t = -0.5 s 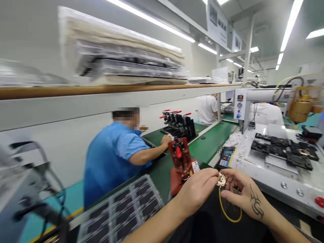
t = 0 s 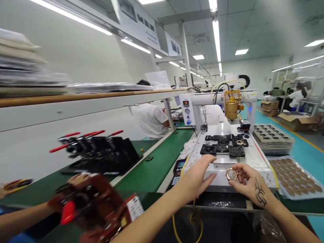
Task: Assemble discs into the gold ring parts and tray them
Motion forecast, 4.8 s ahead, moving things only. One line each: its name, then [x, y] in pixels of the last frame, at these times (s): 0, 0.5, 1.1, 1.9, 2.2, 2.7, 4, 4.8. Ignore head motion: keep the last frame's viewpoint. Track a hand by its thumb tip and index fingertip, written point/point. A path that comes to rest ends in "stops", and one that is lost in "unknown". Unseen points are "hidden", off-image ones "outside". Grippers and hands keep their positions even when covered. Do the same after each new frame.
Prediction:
gold ring part: [231, 174] [290, 170] [243, 138] [239, 140] [236, 137] stops
gold ring part: [240, 142] [240, 142] [237, 127] [211, 160] [224, 198] [226, 221] [240, 205] [220, 214]
brown disc: hidden hidden hidden hidden hidden hidden [254, 214] [237, 216]
left hand: [214, 173]/[218, 161] [242, 141]/[239, 140] [240, 132]/[239, 130] [211, 167]/[214, 160] [224, 208]/[226, 197] [225, 233]/[230, 221] [241, 214]/[243, 207] [223, 218]/[224, 211]
right hand: [229, 182]/[230, 170] [287, 174]/[288, 165] [241, 142]/[242, 139] [236, 139]/[237, 138] [262, 159]/[265, 156] [252, 207]/[246, 203] [260, 224]/[256, 223] [236, 212]/[240, 217]

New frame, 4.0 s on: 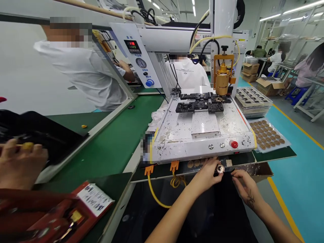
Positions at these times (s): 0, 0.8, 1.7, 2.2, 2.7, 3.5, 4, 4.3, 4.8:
gold ring part: [63, 237] [63, 237] [63, 237] [63, 237] [63, 237] [63, 237] [63, 237] [63, 237] outside
gold ring part: [220, 169] [201, 190] [197, 202] [200, 201] [192, 202] [166, 222] [159, 208] [121, 213] [65, 230]
brown disc: [232, 171] [216, 182] [197, 202] [200, 201] [191, 202] [161, 228] [146, 222] outside outside
left hand: [220, 174]/[223, 168] [204, 191]/[204, 180] [195, 203]/[202, 186] [200, 205]/[205, 187] [195, 202]/[196, 182] [174, 213]/[177, 212] unknown
right hand: [236, 178]/[233, 178] [217, 179]/[220, 180] [203, 195]/[209, 201] [205, 194]/[210, 200] [199, 200]/[197, 201] [182, 219]/[161, 212] [171, 209]/[158, 199] [133, 214]/[125, 201] [79, 231]/[78, 220]

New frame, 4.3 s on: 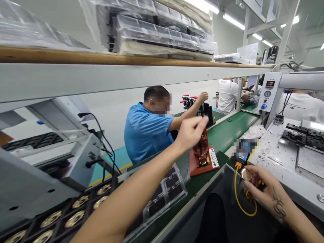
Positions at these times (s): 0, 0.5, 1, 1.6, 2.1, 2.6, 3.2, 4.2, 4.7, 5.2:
gold ring part: [204, 162] [202, 161] [198, 161] [153, 171] [166, 176] [197, 182] [208, 187] [64, 208] outside outside
gold ring part: [246, 175] [218, 160] [204, 160] [204, 164] stops
brown disc: [246, 175] [217, 161] [202, 160] [197, 163] hidden hidden hidden hidden hidden hidden
red-handled press lever: [204, 120] [195, 118] [195, 118] [195, 118] [195, 135] [199, 140] stops
left hand: [208, 118]/[200, 131] [199, 161]/[198, 163] [199, 166]/[197, 162] [155, 170]/[156, 166] [167, 175]/[169, 170] [198, 184]/[199, 174] [206, 190]/[204, 186] [79, 201]/[84, 200] outside [152, 210]/[149, 212]
right hand: [246, 181]/[243, 170] [217, 165]/[216, 160] [204, 162]/[205, 159] [208, 122]/[205, 129] [199, 144]/[190, 145] [200, 179]/[197, 179] [211, 182]/[207, 185] [230, 200]/[226, 193] unknown

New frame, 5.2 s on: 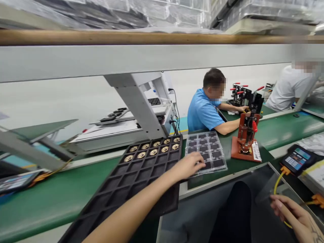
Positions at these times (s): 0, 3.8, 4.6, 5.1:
left hand: [204, 164]/[201, 164] [226, 161]/[225, 162] outside outside
right hand: [277, 202]/[271, 198] outside outside unknown

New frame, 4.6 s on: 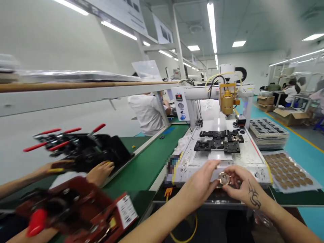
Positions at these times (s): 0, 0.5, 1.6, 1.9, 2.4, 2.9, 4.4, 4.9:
gold ring part: [235, 138] [237, 136] [203, 149] [207, 168] [225, 204] [224, 216] [205, 217] [203, 224]
gold ring part: [224, 178] [277, 159] [233, 136] [230, 134] stops
brown disc: hidden hidden hidden hidden hidden hidden [227, 219] [214, 226]
left hand: [217, 177]/[221, 166] [238, 140]/[233, 138] [206, 156]/[209, 150] [208, 176]/[210, 166] [227, 216]/[229, 207] [225, 227]/[230, 213] [208, 218]/[214, 210] [205, 226]/[213, 214]
right hand: [225, 186]/[224, 174] [271, 163]/[269, 156] [233, 137]/[234, 136] [246, 140]/[245, 140] [252, 186]/[252, 186] [233, 206]/[228, 200] [228, 212]/[234, 225] [216, 220]/[224, 230]

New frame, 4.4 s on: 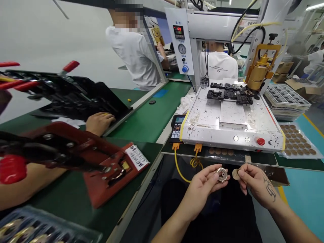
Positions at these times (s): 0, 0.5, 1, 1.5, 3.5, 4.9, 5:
gold ring part: [222, 175] [221, 180] [222, 181] [221, 178] [138, 169] [99, 194] [99, 194]
brown disc: [236, 174] [224, 179] [223, 181] [222, 177] [145, 163] hidden hidden
left hand: [221, 173]/[223, 166] [218, 180]/[223, 169] [221, 182]/[224, 171] [222, 184]/[224, 173] [45, 192]/[37, 201] unknown
right hand: [238, 170]/[241, 179] [228, 175]/[234, 182] [226, 178]/[230, 185] [226, 178]/[229, 181] [143, 172]/[140, 164] unknown

